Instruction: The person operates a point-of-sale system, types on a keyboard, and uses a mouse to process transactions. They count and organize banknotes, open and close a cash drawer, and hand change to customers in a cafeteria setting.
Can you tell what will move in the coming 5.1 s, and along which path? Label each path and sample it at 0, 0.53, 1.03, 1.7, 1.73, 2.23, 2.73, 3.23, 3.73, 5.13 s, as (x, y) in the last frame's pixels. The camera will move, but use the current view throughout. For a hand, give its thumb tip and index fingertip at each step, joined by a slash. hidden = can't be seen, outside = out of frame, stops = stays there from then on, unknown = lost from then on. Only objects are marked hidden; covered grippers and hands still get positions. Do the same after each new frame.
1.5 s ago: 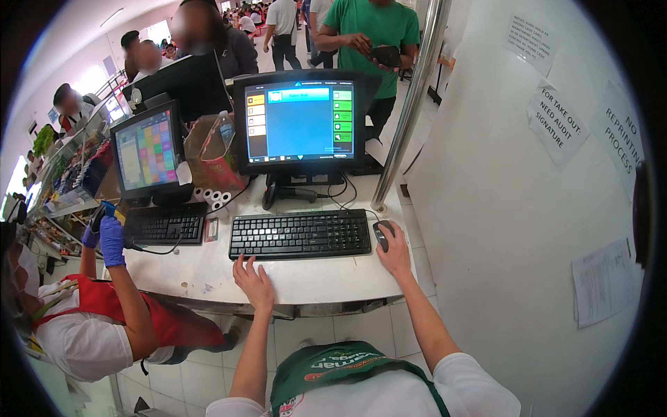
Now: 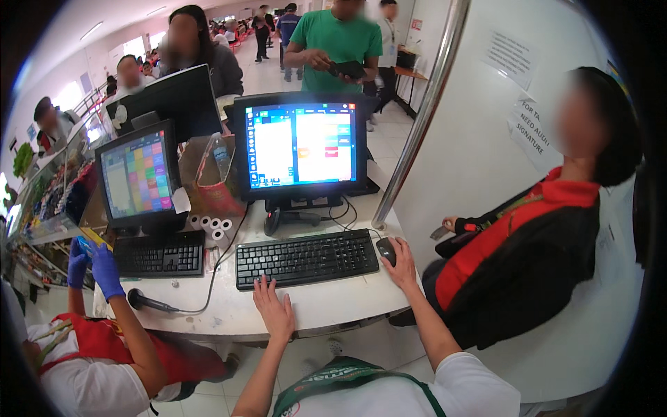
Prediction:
left hand: (286, 297)/(273, 282) (290, 288)/(271, 269) (289, 286)/(271, 270) (288, 288)/(270, 273) (288, 288)/(270, 272) (287, 285)/(268, 269) (285, 285)/(267, 270) (285, 284)/(267, 269) (283, 284)/(266, 269) (291, 280)/(275, 267)
right hand: (382, 259)/(391, 238) (383, 259)/(394, 239) (385, 258)/(395, 239) (385, 258)/(395, 241) (385, 258)/(395, 240) (410, 201)/(426, 180) (396, 199)/(410, 171) (383, 220)/(396, 190) (410, 240)/(435, 219) (353, 284)/(348, 278)

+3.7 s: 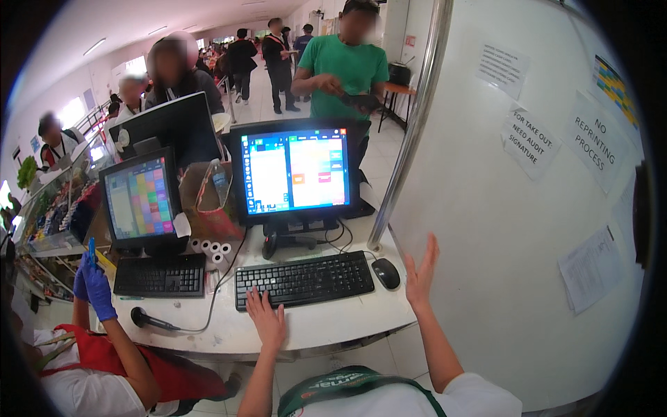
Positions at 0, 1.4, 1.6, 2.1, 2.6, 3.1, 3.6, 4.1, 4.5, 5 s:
left hand: (282, 306)/(265, 291) (289, 301)/(273, 289) (290, 299)/(277, 289) (278, 297)/(264, 278) (237, 319)/(220, 309) stops
right hand: (402, 260)/(427, 238) (349, 305)/(344, 299) (347, 309)/(343, 303) (302, 286)/(301, 284) (382, 279)/(384, 258) (382, 283)/(380, 266) stops

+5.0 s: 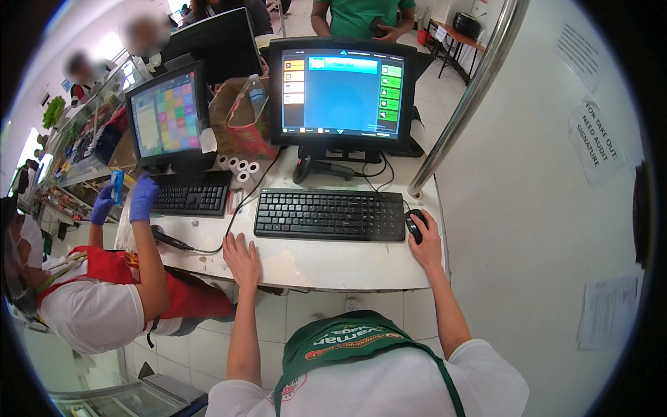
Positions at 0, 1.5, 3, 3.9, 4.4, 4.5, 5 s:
right hand: (412, 235)/(413, 216) (412, 233)/(416, 213) (415, 234)/(417, 216) (415, 234)/(417, 216) (398, 238)/(406, 215) (364, 251)/(367, 227) (246, 360)/(228, 355)

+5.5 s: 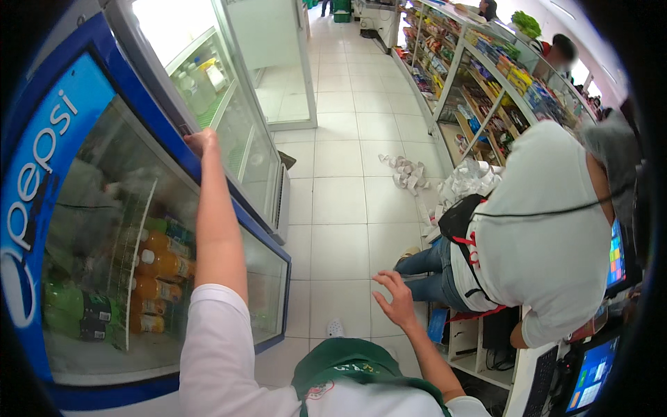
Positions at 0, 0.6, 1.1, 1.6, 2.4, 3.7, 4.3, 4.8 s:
gray-framed glass refrigerator door: (229, 120) (224, 80) (293, 23) (357, 12) hidden (381, 335) stops
small plastic bottle of whitish drink: hidden hidden hidden hidden (363, 308) outside outside outside
left hand: (206, 130)/(184, 138) (235, 145)/(216, 134) (220, 150)/(210, 154) (251, 123)/(238, 123) (368, 310)/(371, 300) outside/(434, 414) outside outside
right hand: (374, 292)/(375, 277) (306, 154)/(305, 138) (304, 121)/(327, 104) (323, 108)/(337, 97) (450, 355)/(458, 345) outside stops

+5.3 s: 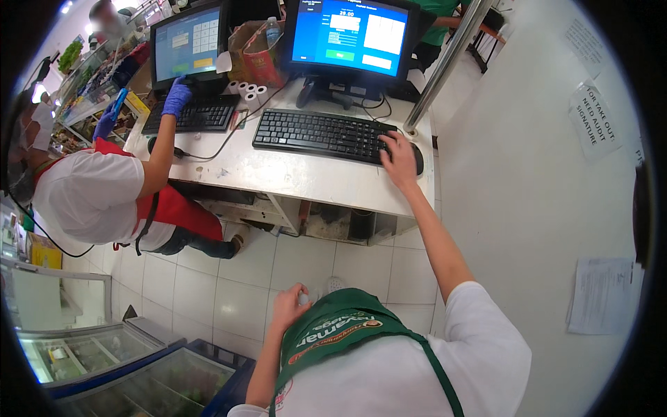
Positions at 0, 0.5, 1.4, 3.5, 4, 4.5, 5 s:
small plastic bottle of whitish drink: (304, 299) (299, 304) (402, 268) (405, 6) outside outside outside
left hand: (311, 302)/(304, 292) (307, 307)/(299, 298) (405, 274)/(401, 262) (399, 2)/(395, 2) outside outside outside
right hand: (382, 153)/(384, 136) (353, 133)/(354, 128) (341, 148)/(343, 133) (427, 25)/(422, 26) (472, 91)/(472, 94) (423, 30)/(423, 32) (390, 22)/(390, 25)

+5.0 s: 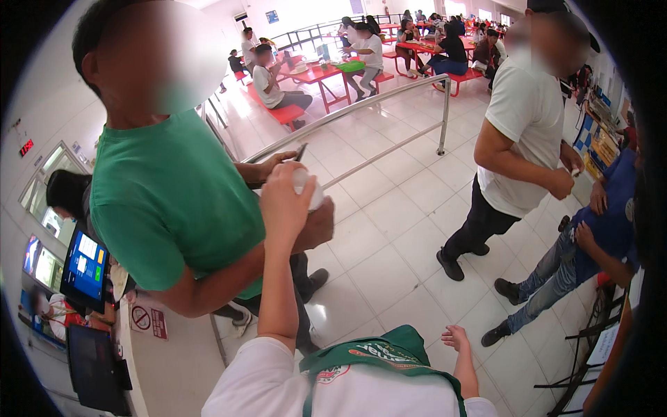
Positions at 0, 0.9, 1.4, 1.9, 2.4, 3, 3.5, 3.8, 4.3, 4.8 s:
small plastic bottle of whitish drink: (308, 192) (396, 49) hidden hidden hidden hidden hidden hidden hidden hidden
left hand: (314, 179)/(301, 172) (419, 65)/(397, 50) (503, 100)/(506, 93) (467, 120)/(469, 121) (463, 130)/(463, 134) (500, 104)/(499, 108) (508, 96)/(507, 98) (524, 94)/(525, 97) (537, 93)/(537, 94) (560, 99)/(559, 100)
right hand: (448, 326)/(447, 327) (418, 207)/(417, 209) (471, 172)/(471, 175) (495, 135)/(495, 138) (509, 166)/(507, 170) (534, 111)/(534, 113) (526, 125)/(525, 127) (543, 118)/(543, 120) (559, 118)/(559, 119) (577, 118)/(577, 121)

